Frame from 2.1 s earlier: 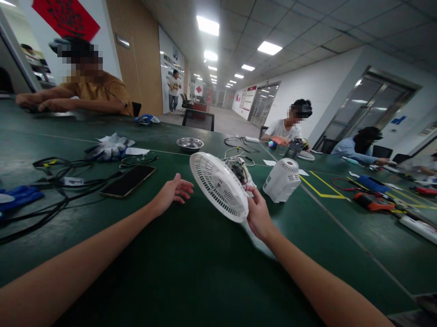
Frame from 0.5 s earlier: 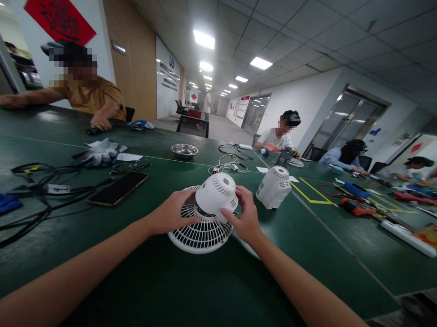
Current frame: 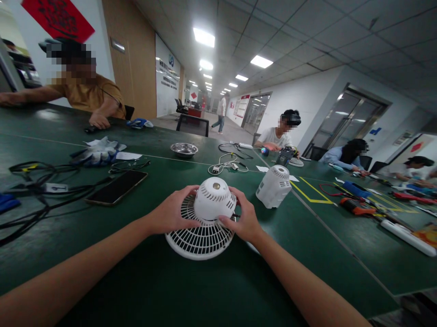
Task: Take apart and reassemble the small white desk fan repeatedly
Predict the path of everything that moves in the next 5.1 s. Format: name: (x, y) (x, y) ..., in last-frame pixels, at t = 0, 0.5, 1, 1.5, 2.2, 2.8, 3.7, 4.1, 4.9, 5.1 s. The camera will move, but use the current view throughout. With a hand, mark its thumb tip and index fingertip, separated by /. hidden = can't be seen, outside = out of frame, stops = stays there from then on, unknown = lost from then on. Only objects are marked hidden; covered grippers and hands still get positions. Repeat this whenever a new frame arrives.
white fan grille with motor: (200, 228) (200, 230) (198, 234) (198, 234) (198, 235) (199, 234) (198, 236) (197, 237) (202, 229) (202, 230)
white vented motor cover: (214, 200) (214, 202) (212, 205) (212, 205) (213, 205) (212, 205) (214, 205) (213, 206) (211, 211) (212, 210)
left hand: (197, 222)/(201, 188) (200, 220)/(203, 195) (200, 223)/(203, 198) (201, 222)/(204, 198) (201, 222)/(204, 197) (200, 223)/(203, 197) (202, 223)/(204, 199) (205, 224)/(206, 200) (204, 234)/(205, 182) (206, 238)/(204, 182)
right hand: (220, 217)/(228, 188) (222, 217)/(227, 187) (220, 222)/(223, 191) (220, 222)/(223, 190) (220, 222)/(223, 190) (219, 222)/(224, 190) (220, 223)/(224, 190) (216, 225)/(222, 189) (219, 235)/(222, 193) (222, 237)/(221, 193)

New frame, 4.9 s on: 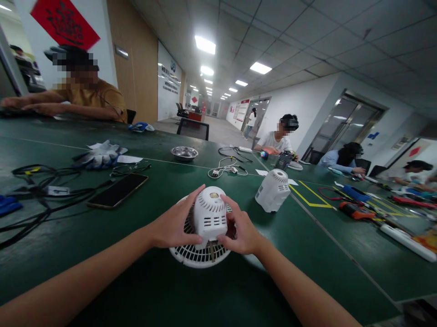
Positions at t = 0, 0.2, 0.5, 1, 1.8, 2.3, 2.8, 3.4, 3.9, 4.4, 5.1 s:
white fan grille with motor: (201, 233) (202, 233) (201, 232) (201, 231) (201, 231) (200, 230) (202, 228) (198, 217) (210, 202) (210, 210) (203, 207)
white vented motor cover: (210, 214) (211, 214) (212, 214) (211, 213) (211, 215) (211, 215) (213, 214) (213, 200) (235, 191) (241, 193) (249, 196)
left hand: (204, 237)/(204, 185) (205, 241)/(204, 186) (204, 239)/(207, 186) (205, 239)/(207, 187) (205, 238)/(207, 190) (202, 244)/(205, 189) (205, 242)/(207, 192) (184, 191)/(183, 188) (188, 192)/(189, 183) (196, 201)/(194, 201) (191, 198)/(189, 199)
right hand: (218, 238)/(221, 196) (221, 240)/(221, 197) (222, 240)/(219, 198) (220, 240)/(220, 198) (217, 244)/(218, 199) (213, 241)/(221, 193) (212, 240)/(222, 192) (214, 225)/(228, 188) (235, 201)/(230, 193) (238, 198)/(235, 197) (261, 194)/(268, 185)

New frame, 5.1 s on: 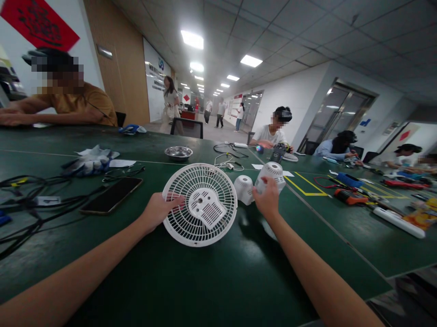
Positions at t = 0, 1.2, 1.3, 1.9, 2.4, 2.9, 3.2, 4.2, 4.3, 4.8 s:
white fan grille with motor: (200, 204) (200, 205) (200, 205) (201, 205) (201, 205) (201, 205) (201, 205) (205, 196) (206, 195) (196, 218)
white vented motor cover: (244, 189) (244, 189) (244, 189) (263, 189) stops
white vented motor cover: (272, 176) (254, 168) (257, 168) (275, 170) (281, 167) (239, 187) (237, 186) (233, 191) stops
white vented motor cover: (265, 189) (248, 180) (250, 180) (268, 181) (271, 178) stops
left hand: (186, 197)/(185, 198) (185, 197)/(185, 198) (185, 197)/(185, 198) (185, 197)/(185, 198) (185, 197)/(186, 198) (185, 198)/(185, 198) (185, 198)/(185, 199) (175, 185)/(182, 192) (169, 182)/(181, 193) (182, 193)/(185, 197)
right hand: (257, 187)/(263, 179) (249, 184)/(260, 178) (251, 183)/(263, 177) (270, 180)/(286, 175) (274, 178)/(295, 172) (236, 196)/(245, 187) (238, 195)/(247, 185) (226, 200)/(219, 202) (225, 205)/(227, 195) (216, 223)/(219, 200)

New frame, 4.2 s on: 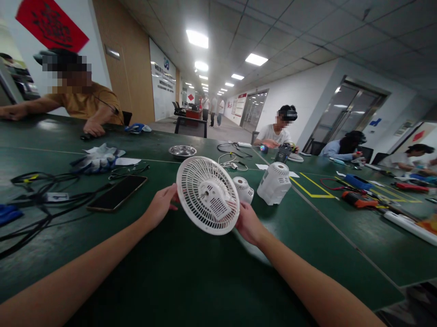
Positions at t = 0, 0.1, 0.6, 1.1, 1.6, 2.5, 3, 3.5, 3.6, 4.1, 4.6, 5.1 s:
white fan grille with motor: (208, 195) (209, 195) (199, 218) stops
left hand: (179, 184)/(185, 191) (173, 181)/(184, 192) (185, 192)/(188, 196) (185, 193)/(188, 197) (185, 193)/(187, 198) (186, 193)/(187, 200) (185, 193)/(186, 200) (186, 193)/(187, 201) (186, 193)/(186, 201) (186, 193)/(186, 202) (186, 193)/(186, 198) (187, 196)/(188, 187)
right hand: (229, 200)/(223, 201) (228, 205)/(230, 194) (219, 223)/(223, 200) (224, 213)/(224, 208) (223, 211)/(220, 210) (225, 209)/(224, 210) (226, 210)/(225, 211) (226, 211)/(228, 215) (226, 211)/(228, 215) (232, 205)/(230, 204) (240, 201)/(247, 184) (247, 186)/(242, 191)

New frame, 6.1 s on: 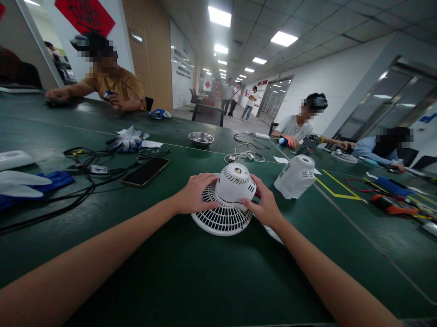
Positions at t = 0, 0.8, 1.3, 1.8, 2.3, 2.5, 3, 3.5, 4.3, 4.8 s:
white fan grille with motor: (221, 210) (217, 218) (216, 217) (217, 218) (217, 217) (217, 216) (221, 212) (220, 211) (223, 203) (236, 184)
white vented motor cover: (236, 184) (232, 192) (231, 191) (231, 191) (232, 192) (232, 191) (231, 195) (231, 196) (238, 184) (254, 183)
left hand: (220, 205)/(222, 179) (219, 209)/(222, 185) (221, 208)/(220, 190) (220, 206)/(221, 189) (220, 210)/(221, 191) (219, 208)/(221, 188) (225, 222)/(223, 167) (226, 219)/(229, 172) (209, 177)/(207, 170) (204, 171)/(207, 171)
right hand: (241, 199)/(248, 174) (241, 208)/(243, 178) (237, 207)/(243, 176) (236, 208)/(241, 176) (238, 208)/(243, 176) (237, 208)/(243, 176) (239, 218)/(240, 180) (240, 219)/(239, 182) (243, 201)/(251, 172) (257, 186)/(246, 183)

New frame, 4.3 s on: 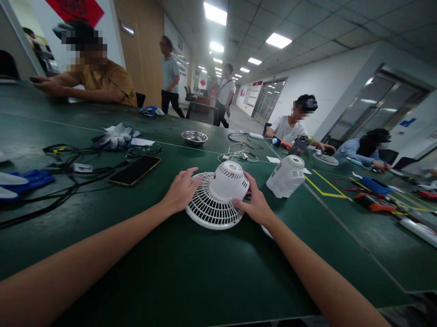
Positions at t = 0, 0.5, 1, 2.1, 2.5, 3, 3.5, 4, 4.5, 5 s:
white fan grille with motor: (214, 202) (228, 183) (225, 191) (214, 185) stops
white vented motor cover: (281, 185) (281, 185) (281, 185) (279, 183) (280, 180) (264, 170) (285, 177) (288, 178) (296, 171) (296, 171)
white vented motor cover: (229, 183) (245, 182) (250, 175) (259, 183) (259, 183) (259, 183) (278, 184) (287, 186) stops
white vented motor cover: (290, 171) (290, 171) (290, 171) (288, 169) (292, 166) (275, 157) (298, 163) (303, 163) (274, 162) (253, 178)
left hand: (200, 176)/(199, 169) (194, 170)/(199, 170) (205, 184)/(204, 184) (199, 182)/(197, 183) stops
right hand: (234, 200)/(243, 171) (248, 185)/(237, 181) (253, 180)/(254, 170) (277, 182)/(292, 179) (280, 179)/(295, 177) (264, 178)/(275, 171) (286, 177)/(302, 173) (292, 174)/(311, 169) (270, 177)/(287, 167) (252, 190)/(262, 179)

